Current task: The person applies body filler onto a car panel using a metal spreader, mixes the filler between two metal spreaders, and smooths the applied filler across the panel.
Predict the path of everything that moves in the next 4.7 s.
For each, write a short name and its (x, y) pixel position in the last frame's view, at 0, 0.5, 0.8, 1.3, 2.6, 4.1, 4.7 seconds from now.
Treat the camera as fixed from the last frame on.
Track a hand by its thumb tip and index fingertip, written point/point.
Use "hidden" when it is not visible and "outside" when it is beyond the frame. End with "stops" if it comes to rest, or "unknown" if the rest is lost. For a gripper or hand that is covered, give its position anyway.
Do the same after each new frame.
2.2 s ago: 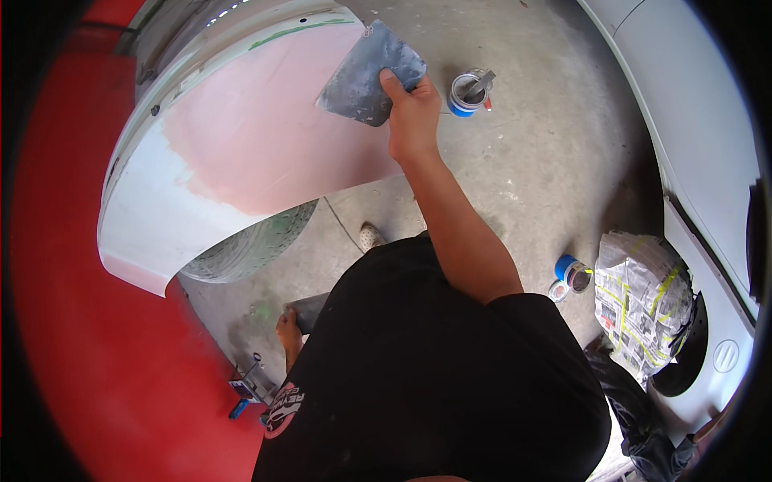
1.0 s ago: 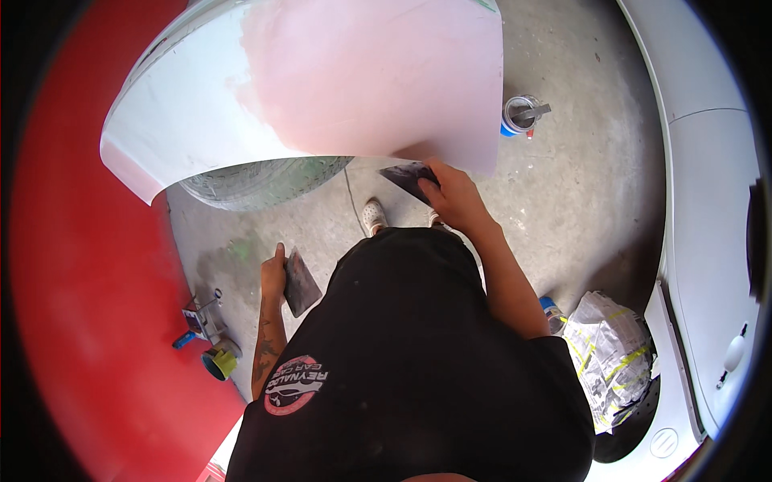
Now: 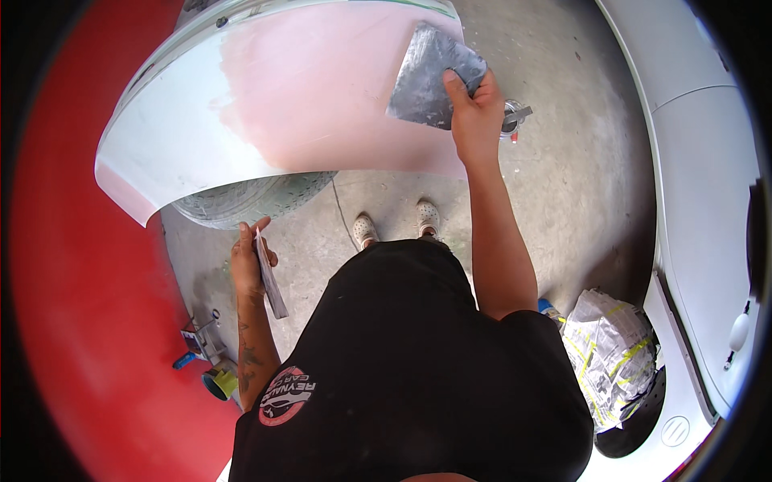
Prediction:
square metal spreader: (433, 76) (424, 59) (419, 56) (423, 59) (406, 71) (394, 77) (307, 166)
wide metal spreader with pink filler: (270, 275) (281, 286) stops
left hand: (243, 222)/(268, 219) (254, 239)/(274, 236) (258, 236)/(276, 234) (260, 234)/(279, 232) (259, 239)/(278, 237) (260, 239)/(279, 237) (269, 232)/(285, 234)
right hand: (443, 76)/(448, 69) (440, 53)/(446, 47) (434, 51)/(440, 46) (436, 54)/(442, 50) (416, 66)/(426, 54) (404, 69)/(414, 64) (318, 161)/(330, 149)

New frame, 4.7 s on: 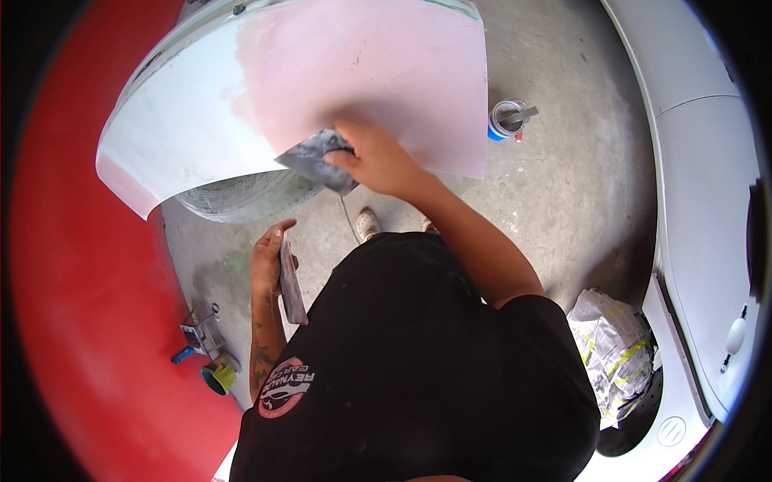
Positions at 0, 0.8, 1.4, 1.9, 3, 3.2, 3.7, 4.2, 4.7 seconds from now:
square metal spreader: (321, 160) (382, 86) (341, 165) (369, 85) (309, 184) (312, 227) (362, 101) (330, 126) (363, 131)
wide metal spreader with pink filler: (291, 281) (281, 272) (238, 273) (274, 276) (283, 285) (293, 287) (282, 279) (287, 282) (271, 269)
left hand: (278, 226)/(294, 228) (254, 220)/(271, 212) (212, 228)/(228, 219) (240, 227)/(254, 224) (260, 230)/(269, 226) (270, 232)/(277, 229) (242, 231)/(261, 234) (253, 233)/(263, 224) (228, 220)/(250, 218)
right hand: (331, 155)/(344, 143) (394, 88)/(400, 82) (352, 165)/(356, 154) (378, 87)/(382, 81) (322, 170)/(324, 152) (325, 220)/(326, 202) (380, 104)/(383, 93) (344, 124)/(349, 114) (373, 134)/(375, 119)

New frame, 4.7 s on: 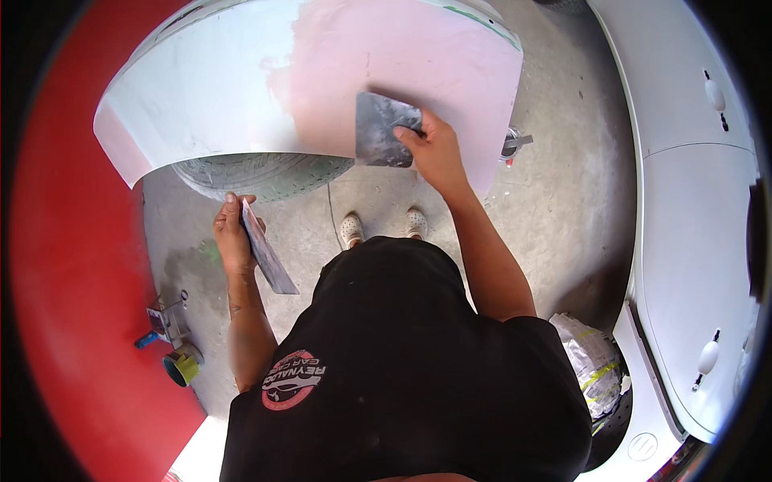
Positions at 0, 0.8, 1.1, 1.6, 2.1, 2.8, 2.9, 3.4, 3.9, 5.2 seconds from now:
square metal spreader: (386, 129) (315, 221) (426, 162) (447, 136) (437, 133) (432, 127) (441, 127) (443, 113) (450, 113) (444, 113)
wide metal spreader with pink filler: (268, 252) (281, 270) (259, 269) (290, 278) (286, 273) stops
left hand: (233, 193)/(254, 196) (254, 209)/(267, 201) (234, 221)/(238, 211) (270, 225)/(271, 213) (266, 217)/(269, 209) stops
right hand: (396, 134)/(399, 120) (325, 217)/(322, 198) (438, 159)/(439, 153) (460, 135)/(464, 125) (449, 131)/(453, 120) (445, 127)/(449, 116) (452, 122)/(457, 111) (455, 110)/(457, 96) stops

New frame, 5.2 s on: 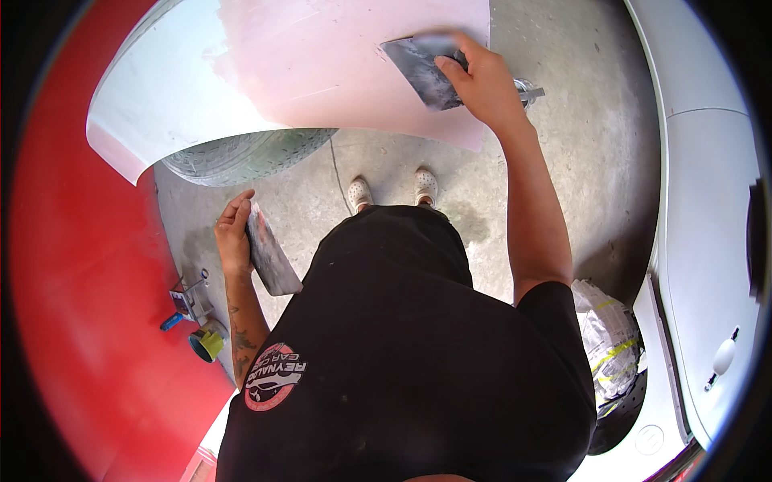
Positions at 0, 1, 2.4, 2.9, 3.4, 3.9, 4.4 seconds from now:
square metal spreader: (426, 69) (411, 79) (416, 75) (405, 105) (440, 70) stops
right hand: (439, 62)/(446, 46) (428, 75)/(435, 61) (428, 68)/(436, 61) (422, 99)/(423, 88) (456, 63)/(461, 50) stops

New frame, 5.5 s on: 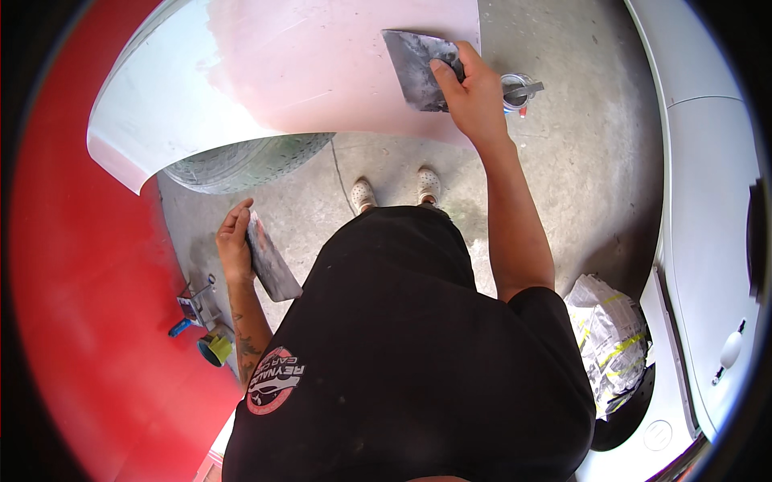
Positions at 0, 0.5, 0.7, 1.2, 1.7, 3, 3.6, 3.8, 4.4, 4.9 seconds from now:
square metal spreader: (422, 70) (428, 64) (424, 67) (403, 107) (433, 77) (415, 91) (400, 101) (395, 99) (399, 89) (400, 78)
right hand: (437, 64)/(441, 51) (442, 60)/(447, 44) (441, 59)/(445, 43) (418, 95)/(422, 79) (447, 73)/(453, 60) (431, 82)/(437, 69) (413, 102)/(421, 102) (411, 100)/(419, 103) (415, 92)/(420, 91) (416, 81)/(421, 78)

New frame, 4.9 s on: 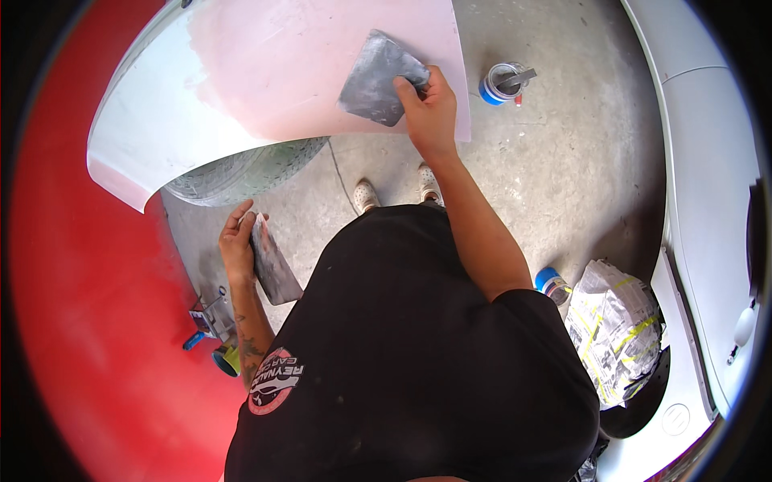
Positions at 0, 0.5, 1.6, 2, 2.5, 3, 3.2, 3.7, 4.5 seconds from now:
square metal spreader: (381, 78) (372, 109) (355, 61) (351, 65) (347, 62) (294, 178) (333, 146) (413, 55) (405, 52)
wide metal spreader with pink filler: (274, 263) (258, 238) (283, 249) (284, 250) (284, 248) (286, 250) (240, 241) (271, 246) (271, 249)
left hand: (251, 211)/(251, 201) (241, 173)/(245, 161) (254, 193)/(261, 184) (253, 197)/(260, 188) (253, 197)/(259, 188) (252, 186)/(268, 188) (204, 192)/(222, 190) (236, 191)/(249, 187) (232, 195)/(242, 190)
right hand: (398, 80)/(403, 76) (382, 110)/(389, 102) (362, 50)/(370, 37) (361, 57)/(369, 43) (357, 54)/(365, 40) (306, 166)/(309, 153) (352, 136)/(357, 127) (434, 50)/(438, 46) (425, 48)/(427, 42)

